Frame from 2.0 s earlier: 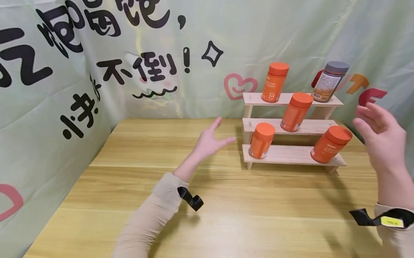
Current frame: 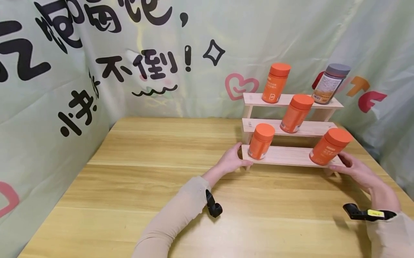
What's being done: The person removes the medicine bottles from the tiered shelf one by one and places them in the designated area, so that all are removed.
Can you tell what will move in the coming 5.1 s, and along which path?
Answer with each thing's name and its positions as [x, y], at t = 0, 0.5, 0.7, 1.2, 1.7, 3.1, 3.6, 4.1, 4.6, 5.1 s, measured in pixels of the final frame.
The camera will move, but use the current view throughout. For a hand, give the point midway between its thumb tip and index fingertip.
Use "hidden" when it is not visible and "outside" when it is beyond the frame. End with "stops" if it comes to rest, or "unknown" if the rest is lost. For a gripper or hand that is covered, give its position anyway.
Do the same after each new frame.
three-tier wooden shelf: [294, 132] [283, 132] [278, 133] [264, 134] [247, 135] [216, 132] stops
gray-capped medicine bottle: [330, 84] [320, 85] [313, 84] [299, 85] [281, 86] [248, 85] stops
orange medicine bottle: [276, 83] [265, 84] [259, 84] [244, 85] [226, 86] [196, 84] stops
orange medicine bottle: [296, 114] [285, 114] [279, 115] [265, 116] [247, 116] [214, 114] stops
orange medicine bottle: [261, 141] [250, 142] [244, 142] [230, 144] [212, 145] [179, 142] stops
orange medicine bottle: [331, 147] [319, 148] [313, 148] [299, 149] [280, 149] [245, 147] stops
left hand: [251, 152] [241, 153] [236, 153] [223, 156] [206, 157] [180, 152] stops
right hand: [338, 157] [329, 159] [324, 159] [312, 160] [295, 162] [264, 160] [274, 142] [283, 110] [269, 85] [256, 83]

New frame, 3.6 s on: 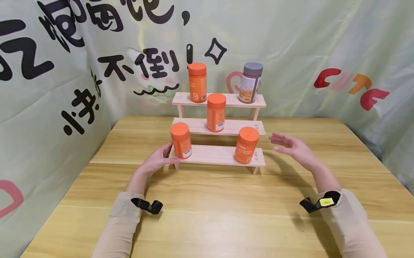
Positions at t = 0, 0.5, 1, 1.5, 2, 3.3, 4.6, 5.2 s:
gray-capped medicine bottle: [250, 83] [250, 83] [250, 83] [250, 83] [250, 84] [289, 84] [293, 125] [290, 130]
right hand: [276, 140] [285, 108] [271, 84] [257, 81] [253, 85] [290, 84] [296, 127] [293, 132]

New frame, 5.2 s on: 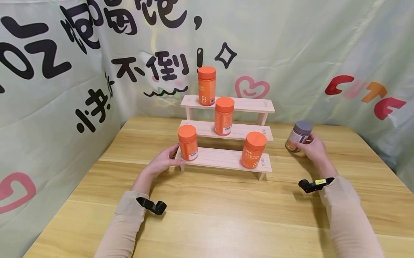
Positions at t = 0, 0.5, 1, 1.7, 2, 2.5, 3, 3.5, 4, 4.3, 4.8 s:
right hand: [302, 139] [302, 140] [308, 139] [329, 125] [336, 114] [319, 96] [286, 79] [254, 70] [229, 70] [218, 72] [210, 76]

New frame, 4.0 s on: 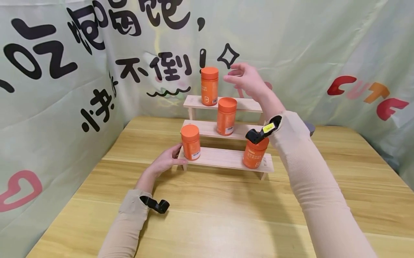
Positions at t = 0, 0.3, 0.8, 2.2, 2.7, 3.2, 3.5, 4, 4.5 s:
orange medicine bottle: [210, 87] [210, 87] [209, 87] [225, 80] [245, 82] [267, 84] [280, 86] [302, 93] [323, 105]
right hand: [231, 71] [221, 73] [212, 77] [230, 71] [250, 72] [273, 74] [287, 75] [310, 83] [332, 96]

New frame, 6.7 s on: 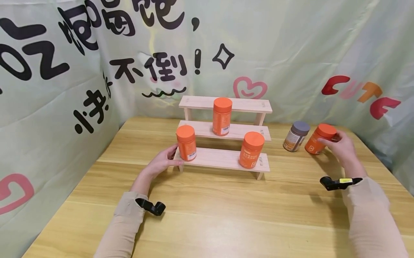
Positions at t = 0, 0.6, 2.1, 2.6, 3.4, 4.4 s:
right hand: [328, 135] [337, 134] [316, 107] [291, 96] [247, 100] [225, 112]

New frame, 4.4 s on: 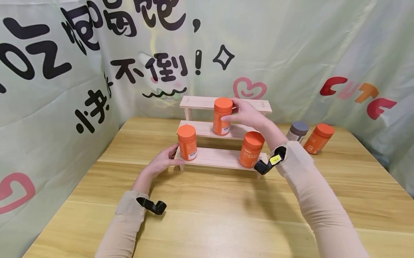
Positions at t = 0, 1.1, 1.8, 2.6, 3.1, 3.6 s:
orange medicine bottle: [223, 117] [235, 109] [270, 104] [311, 119] [319, 136] [318, 143]
right hand: [226, 111] [239, 102] [275, 97] [320, 112] [328, 129] [326, 140]

